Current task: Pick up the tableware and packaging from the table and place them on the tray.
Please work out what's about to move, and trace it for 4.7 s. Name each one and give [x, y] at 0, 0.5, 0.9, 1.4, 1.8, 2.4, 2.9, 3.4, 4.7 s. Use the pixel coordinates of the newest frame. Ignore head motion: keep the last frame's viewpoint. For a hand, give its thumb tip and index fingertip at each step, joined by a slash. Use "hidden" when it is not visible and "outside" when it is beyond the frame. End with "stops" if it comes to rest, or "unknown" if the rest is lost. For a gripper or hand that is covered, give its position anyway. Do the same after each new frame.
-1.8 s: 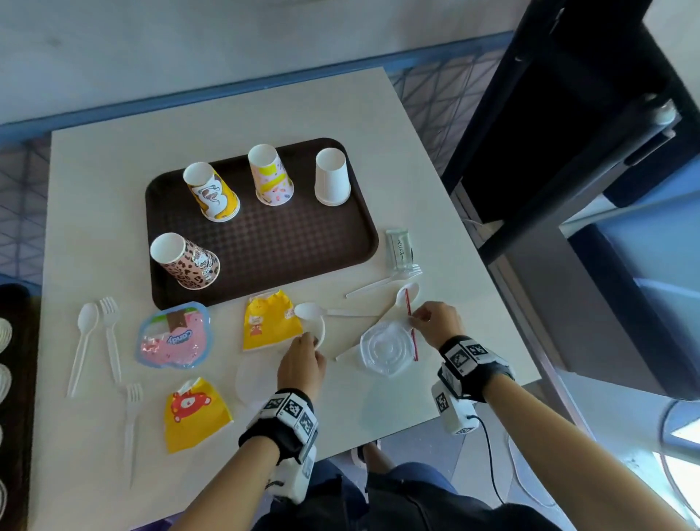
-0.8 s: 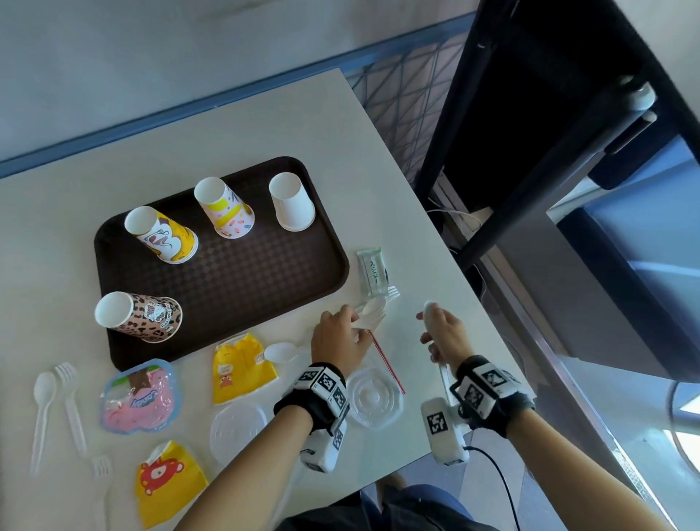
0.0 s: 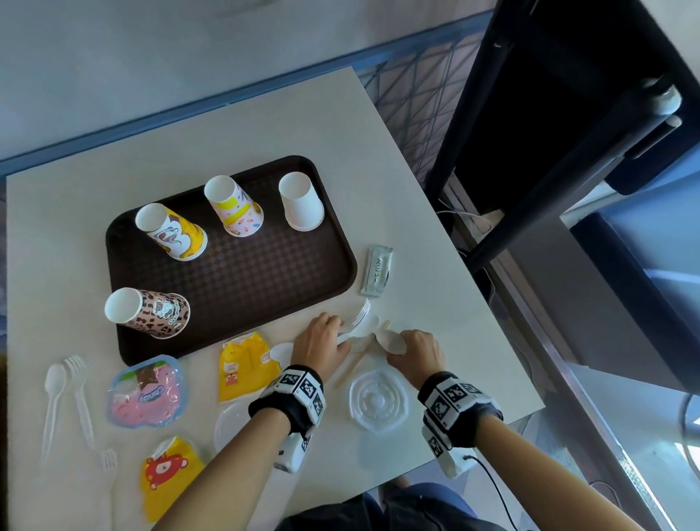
bunch of white plastic cutlery: [354, 323] [303, 338] [311, 335] [309, 347] [232, 376] [87, 493] outside [41, 397] [123, 381]
white plastic spoon: [392, 342] [397, 312] [399, 309] [422, 293] hidden hidden hidden hidden hidden
red straw: [390, 338] [387, 322] [388, 316] [412, 299] [351, 298] [115, 396] [35, 400] [36, 401] [264, 336]
wooden stick: [360, 356] [360, 356] [360, 356] [396, 340] [378, 342] hidden hidden hidden hidden
white plastic fork: [81, 399] [81, 399] [81, 399] [81, 399] [81, 399] [81, 399] [81, 399] [60, 381] [264, 324]
left hand: [346, 337]/[341, 324] [307, 347]/[298, 362] [324, 345]/[307, 361] [316, 367]/[302, 368] [234, 398]/[215, 381] [104, 510]/[82, 510] [8, 480]/outside [49, 412]/[35, 415] [136, 404]/[113, 393]
right hand: [391, 352]/[400, 351] [385, 327]/[396, 333] [387, 332]/[398, 335] [410, 307]/[413, 307] [332, 303]/[338, 312] [118, 410]/[142, 412] [45, 413]/[82, 395] [70, 404]/[72, 415] [244, 360]/[275, 348]

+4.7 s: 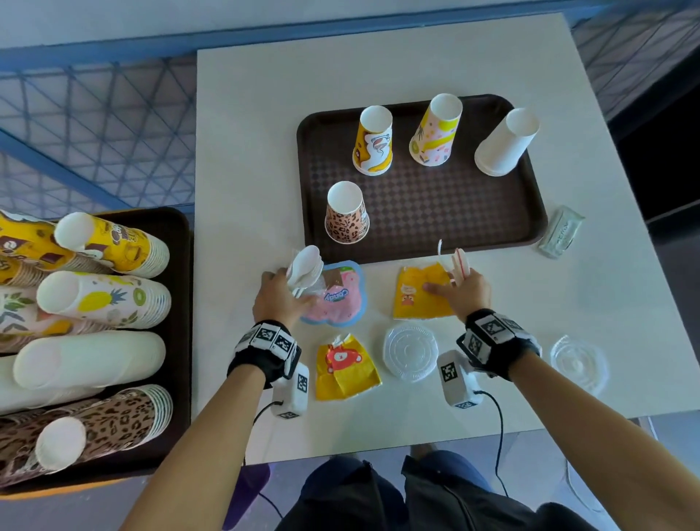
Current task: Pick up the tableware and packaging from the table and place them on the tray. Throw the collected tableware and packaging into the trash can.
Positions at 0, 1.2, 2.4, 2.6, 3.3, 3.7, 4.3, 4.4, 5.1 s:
bunch of white plastic cutlery: [304, 272] [314, 337] [309, 345] [311, 346] [337, 338] [407, 330] [405, 319] [394, 323] [169, 488]
red straw: [460, 264] [625, 237] [577, 205] [582, 225] [677, 328] [621, 342] [606, 322] [601, 317] [315, 386]
white plastic fork: [443, 255] hidden hidden hidden [639, 323] [605, 332] [581, 314] [576, 312] [296, 388]
pink and blue package lid: [335, 294] [358, 366] [360, 373] [359, 375] [392, 371] [436, 375] [445, 355] [441, 356] [237, 504]
yellow wrapper with small cartoon: [422, 291] [551, 242] [545, 251] [553, 269] [591, 355] [555, 366] [529, 336] [521, 331] [315, 393]
left hand: [316, 295]/[291, 280] [359, 354]/[324, 355] [371, 365]/[329, 359] [365, 366]/[329, 359] [391, 368]/[370, 356] [440, 366]/[407, 356] [440, 344]/[405, 330] [440, 347]/[399, 333] [232, 497]/[207, 471]
right hand: [422, 283]/[445, 281] [562, 236]/[581, 251] [561, 241]/[561, 212] [567, 260]/[578, 250] [620, 355]/[650, 356] [585, 368]/[594, 361] [568, 341]/[579, 350] [560, 338]/[580, 347] [305, 427]/[311, 432]

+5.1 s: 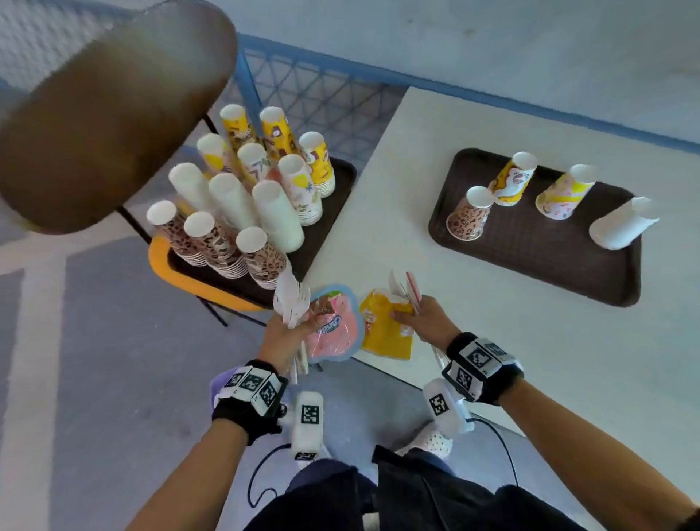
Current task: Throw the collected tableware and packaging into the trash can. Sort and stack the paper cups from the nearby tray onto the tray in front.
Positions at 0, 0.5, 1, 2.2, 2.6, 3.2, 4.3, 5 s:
bunch of white plastic cutlery: [292, 300] [117, 382] [155, 422] [222, 400] hidden hidden hidden hidden
red straw: [413, 289] [221, 326] [223, 335] hidden hidden hidden hidden hidden
white plastic fork: [398, 287] [208, 327] hidden hidden hidden hidden hidden hidden
pink and blue package lid: [335, 324] [162, 388] [182, 420] hidden hidden hidden hidden hidden
yellow wrapper with small cartoon: [386, 325] [256, 366] [261, 367] [265, 397] stops
white cup stack: [278, 216] [278, 216] [278, 216] [278, 216] [278, 216] [278, 216] [284, 220] [290, 229]
left hand: [333, 320]/[318, 304] [156, 387]/[150, 374] [168, 413]/[170, 422] [240, 409]/[244, 402] [201, 394]/[208, 388] [143, 349]/[159, 344] [289, 255]/[245, 266] [288, 264]/[246, 265]
right hand: [390, 316]/[395, 317] [207, 353]/[213, 335] [220, 353]/[230, 346] [243, 394]/[244, 391] [209, 388]/[209, 383] [185, 333]/[198, 343] [269, 233]/[293, 209] [266, 240]/[294, 217]

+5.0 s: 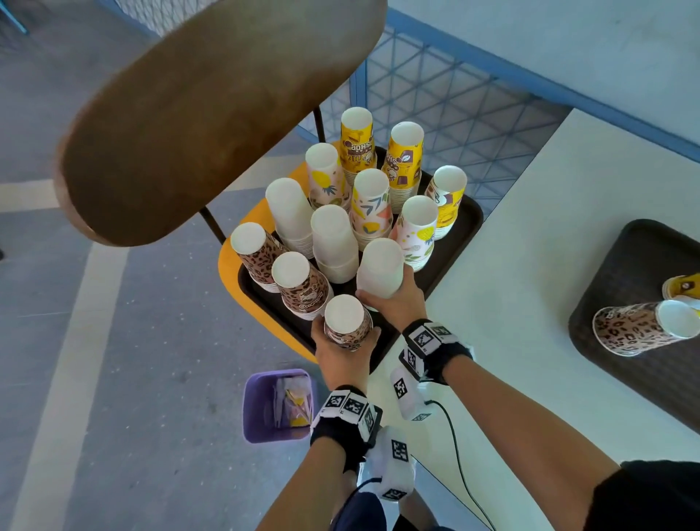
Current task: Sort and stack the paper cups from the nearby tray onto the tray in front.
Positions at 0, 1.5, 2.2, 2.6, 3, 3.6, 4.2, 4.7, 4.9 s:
leopard print cup stack: [347, 322] [610, 337] [665, 295] [652, 319] [668, 323] stops
white cup stack: [381, 269] outside outside outside outside stops
fruit print cup stack: [416, 231] [416, 231] [416, 231] [416, 231] [416, 231] [416, 231] [416, 230] [387, 268] [388, 269]
yellow cartoon cup stack: [444, 199] [444, 199] [444, 199] [444, 199] [444, 199] [444, 199] [443, 198] [430, 233] [428, 234]
left hand: [377, 330]/[325, 313] outside/[643, 338] outside/[675, 287] [691, 346]/[636, 298] [666, 360]/[622, 300] [445, 289]/[416, 267] [438, 232]/[406, 203] [417, 275]/[377, 252] [421, 280]/[379, 254]
right hand: [357, 292]/[393, 264] outside outside outside outside [561, 222]/[570, 204] [428, 202]/[458, 169] [411, 248]/[438, 219] [409, 246]/[436, 219]

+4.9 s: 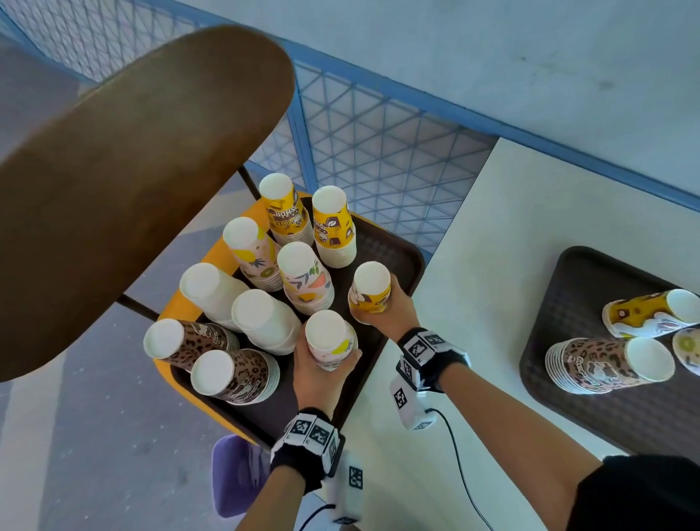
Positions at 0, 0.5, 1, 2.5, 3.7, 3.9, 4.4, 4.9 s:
fruit print cup stack: [330, 338] [320, 341] [532, 325] hidden outside stops
yellow cartoon cup stack: [370, 290] [382, 300] outside outside [650, 304] stops
leopard print cup stack: [235, 376] [235, 376] [235, 376] [235, 376] [235, 376] [235, 376] [241, 366] [258, 358]
white cup stack: [266, 321] [266, 321] [266, 321] [266, 321] [266, 321] [266, 321] [268, 307] [322, 321]
left hand: [362, 352]/[319, 324] [356, 356]/[310, 328] [608, 388]/[569, 330] [688, 496]/[682, 464] [492, 450]/[485, 405] [414, 426]/[392, 382] [236, 400]/[184, 375] [269, 378]/[224, 349]
right hand: [351, 308]/[377, 273] [358, 320]/[383, 285] outside outside [687, 283]/outside [496, 301]/[495, 290] [236, 341]/[257, 281] [291, 350]/[313, 300]

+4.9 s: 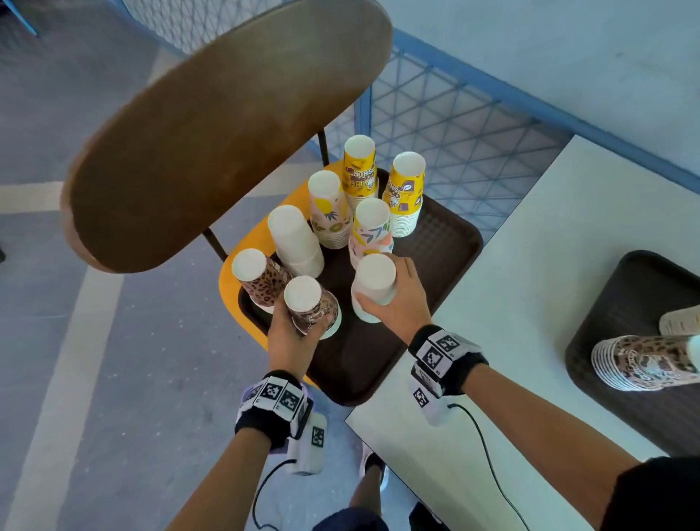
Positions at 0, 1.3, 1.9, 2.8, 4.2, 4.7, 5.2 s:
leopard print cup stack: [312, 307] [391, 291] outside [689, 355] [675, 354] stops
white cup stack: [373, 285] [494, 304] outside outside hidden hidden hidden
fruit print cup stack: [371, 230] [371, 230] [371, 230] [371, 230] [367, 235] [356, 276] [350, 280]
yellow cartoon cup stack: [405, 193] [405, 193] [405, 193] [405, 193] [405, 193] [405, 205] [409, 250]
left hand: [331, 318]/[293, 286] [417, 316]/[377, 275] outside/[692, 312] outside/[667, 331] [392, 233]/[352, 198] [381, 276]/[355, 245] [378, 291]/[347, 265]
right hand: [355, 295]/[380, 255] [503, 339]/[538, 298] outside outside [412, 195]/[445, 157] [391, 204]/[415, 184] [392, 263]/[421, 238]

